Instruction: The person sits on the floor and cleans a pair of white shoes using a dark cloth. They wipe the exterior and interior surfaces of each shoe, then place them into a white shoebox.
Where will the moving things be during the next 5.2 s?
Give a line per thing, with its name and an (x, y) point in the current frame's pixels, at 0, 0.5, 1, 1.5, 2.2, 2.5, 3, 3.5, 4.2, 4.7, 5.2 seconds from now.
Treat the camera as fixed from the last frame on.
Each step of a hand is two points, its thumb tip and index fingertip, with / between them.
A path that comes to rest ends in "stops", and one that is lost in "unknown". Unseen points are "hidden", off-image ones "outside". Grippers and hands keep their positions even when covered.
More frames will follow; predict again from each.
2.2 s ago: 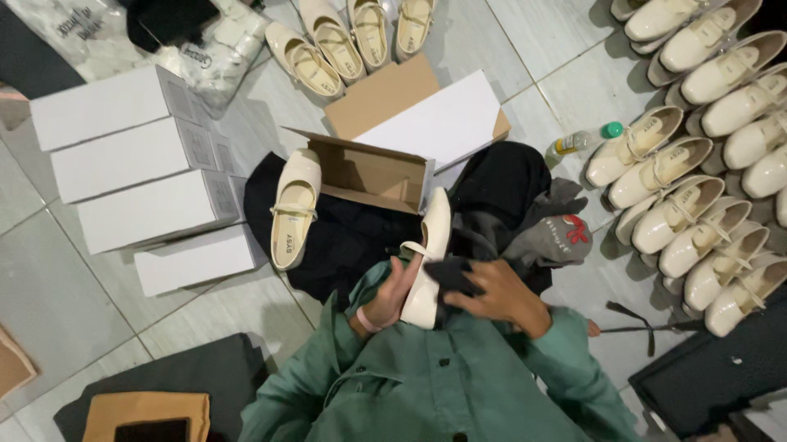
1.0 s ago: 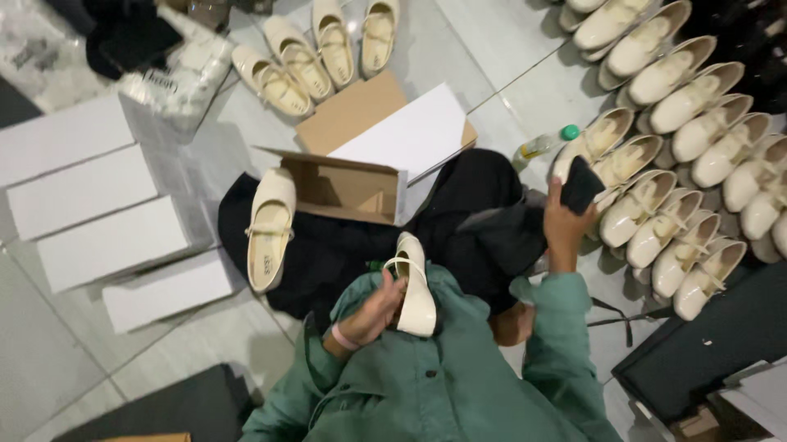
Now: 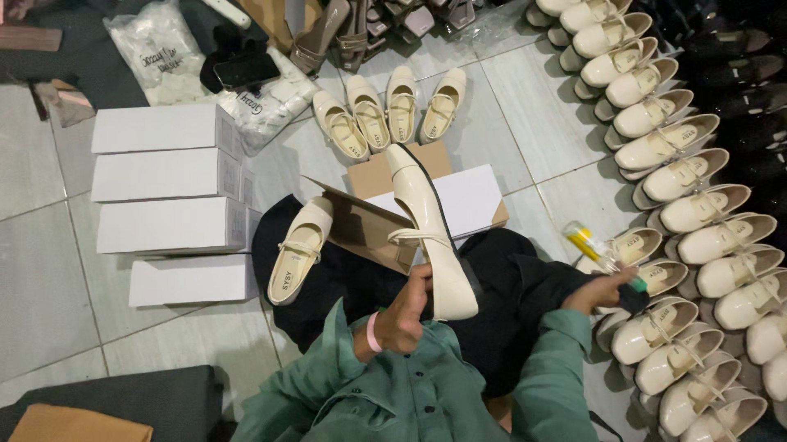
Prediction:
cream Mary Jane shoe: (430, 233) (434, 232) (476, 271) (468, 268) (470, 273) (470, 272) (466, 275) (468, 278) (465, 280) (458, 290) (459, 293)
dark grey cloth: (630, 297) (593, 281) (639, 269) (558, 290) (485, 292) (483, 307) (484, 309) (491, 355) (480, 348) (493, 366) (497, 349)
clear bottle with green cap: (599, 253) (637, 259) (605, 255) stops
left hand: (409, 333)/(443, 267) (409, 352)/(448, 284) (443, 270)/(476, 283) (449, 270)/(468, 272) (447, 268)/(470, 276) (450, 270)/(471, 283) (450, 269)/(474, 279) (457, 283)/(477, 276) (455, 290)/(471, 282) (453, 299)/(473, 296) (448, 303)/(470, 299)
right hand: (606, 258)/(623, 269) (635, 256)/(634, 279) (630, 240)/(626, 251) (535, 298)/(540, 290) (479, 311)/(492, 306) (481, 325)/(493, 325) (481, 325)/(493, 327) (479, 364)/(493, 364) (467, 354)/(481, 360) (480, 371)/(496, 380) (485, 357)/(498, 365)

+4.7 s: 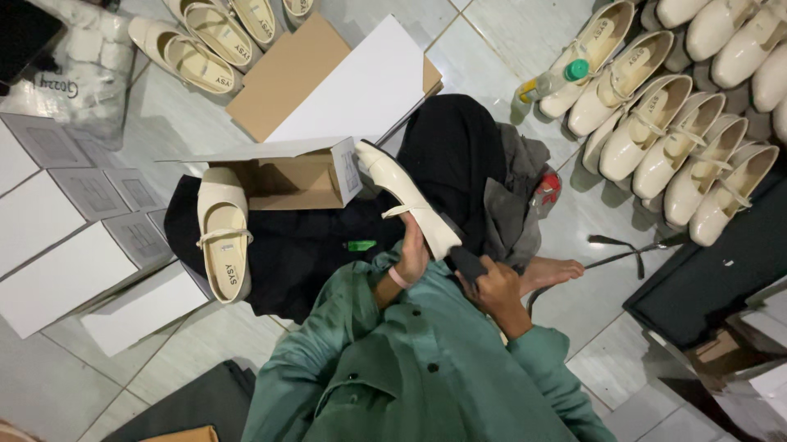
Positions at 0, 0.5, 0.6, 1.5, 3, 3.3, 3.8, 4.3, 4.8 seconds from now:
cream Mary Jane shoe: (407, 200) (410, 202) (413, 198) (405, 185) (452, 225) (452, 223) (432, 237) (440, 226) (452, 200)
dark grey cloth: (469, 263) (464, 251) (469, 260) (442, 227) (494, 267) (509, 269) (522, 256) (528, 248) (469, 225)
left hand: (404, 214)/(425, 198) (402, 219)/(425, 200) (404, 219)/(423, 199) (404, 220)/(418, 198) (383, 222)/(466, 206) (404, 253)/(463, 203) (455, 319)/(491, 227) (418, 289)/(462, 213) (375, 196)/(438, 174)
right hand: (458, 273)/(476, 274) (454, 265)/(471, 265) (459, 276)/(474, 269) (435, 245)/(449, 243) (457, 262)/(480, 255) (473, 266)/(493, 249) (492, 260)/(506, 239) (486, 270)/(488, 264) (450, 233)/(469, 224)

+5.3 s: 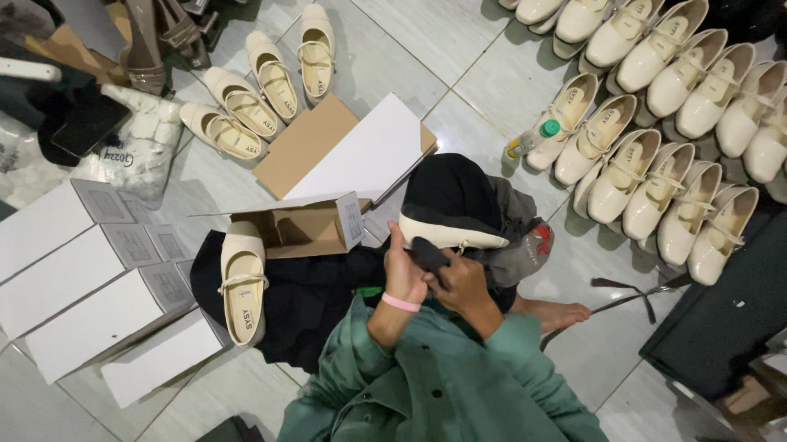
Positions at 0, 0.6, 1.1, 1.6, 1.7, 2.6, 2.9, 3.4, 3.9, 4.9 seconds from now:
cream Mary Jane shoe: (450, 233) (449, 235) (439, 240) (437, 242) (437, 240) (440, 242) (437, 227) (426, 218) (435, 236) (437, 235)
dark grey cloth: (430, 257) (417, 254) (458, 271) (504, 254) (500, 250) (480, 255) (496, 280) (486, 297) (472, 298) (467, 305)
left hand: (391, 226)/(416, 224) (383, 238)/(407, 238) (373, 243)/(389, 232) (373, 246)/(390, 238) (373, 248)/(392, 239) (382, 240)/(401, 231) (438, 262)/(436, 247) (459, 288)/(455, 282) (440, 263)/(435, 241) (430, 260)/(451, 259)
right hand: (423, 278)/(444, 278) (406, 270)/(424, 271) (443, 280)/(465, 289) (485, 256)/(491, 265) (473, 256)/(482, 270) (469, 256)/(475, 258) (481, 282)/(488, 269) (466, 297)/(475, 285) (457, 307)/(470, 296) (477, 321)/(476, 309)

